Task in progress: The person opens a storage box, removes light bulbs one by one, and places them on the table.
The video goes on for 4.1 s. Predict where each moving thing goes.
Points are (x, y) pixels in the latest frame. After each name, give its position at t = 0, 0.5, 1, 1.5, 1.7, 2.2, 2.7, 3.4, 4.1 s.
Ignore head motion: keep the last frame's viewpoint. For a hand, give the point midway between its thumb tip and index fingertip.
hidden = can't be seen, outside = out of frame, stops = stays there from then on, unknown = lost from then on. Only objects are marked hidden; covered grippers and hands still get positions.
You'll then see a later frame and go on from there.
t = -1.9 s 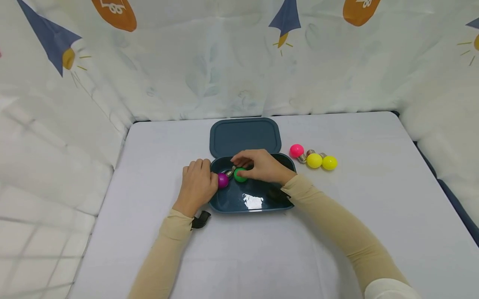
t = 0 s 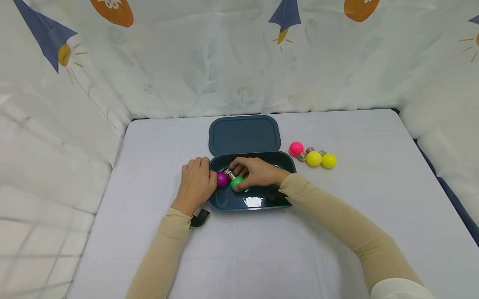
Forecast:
green light bulb: (237, 183) (238, 181) (238, 179) (239, 174) (240, 168) (262, 155) (293, 142) (331, 134) (334, 139)
right hand: (224, 180) (225, 179) (225, 177) (226, 171) (227, 164) (250, 149) (284, 135) (322, 127) (326, 133)

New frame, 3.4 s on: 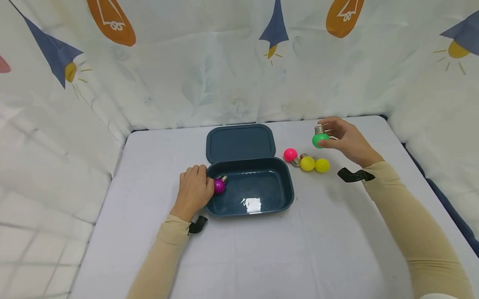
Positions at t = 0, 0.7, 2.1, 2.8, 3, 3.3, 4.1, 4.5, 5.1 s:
green light bulb: (320, 139) (325, 145) (325, 153) stops
right hand: (313, 133) (318, 140) (317, 148) (325, 139) (323, 133) (310, 131) (260, 146) (239, 156) (219, 164)

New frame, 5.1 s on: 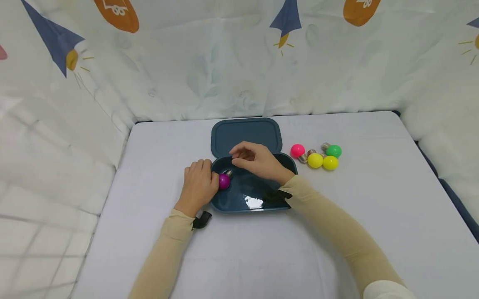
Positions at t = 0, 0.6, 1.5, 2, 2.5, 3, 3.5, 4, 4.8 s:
purple light bulb: (225, 181) (225, 181) (224, 181) (224, 187) (223, 192) (224, 194) (226, 193) (226, 185) (227, 179)
right hand: (225, 159) (217, 172) (214, 176) (215, 181) (215, 189) (217, 193) (219, 192) (220, 185) (220, 178)

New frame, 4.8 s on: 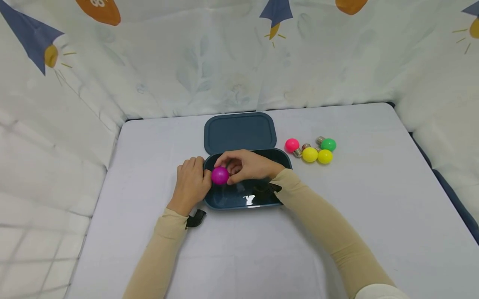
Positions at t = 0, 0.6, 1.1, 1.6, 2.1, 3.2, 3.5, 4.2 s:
purple light bulb: (220, 176) (220, 173) (221, 164) (247, 146) (286, 138) (345, 131) (350, 134) (348, 144)
right hand: (213, 176) (213, 174) (215, 164) (241, 146) (281, 139) (341, 131) (346, 133) (343, 144)

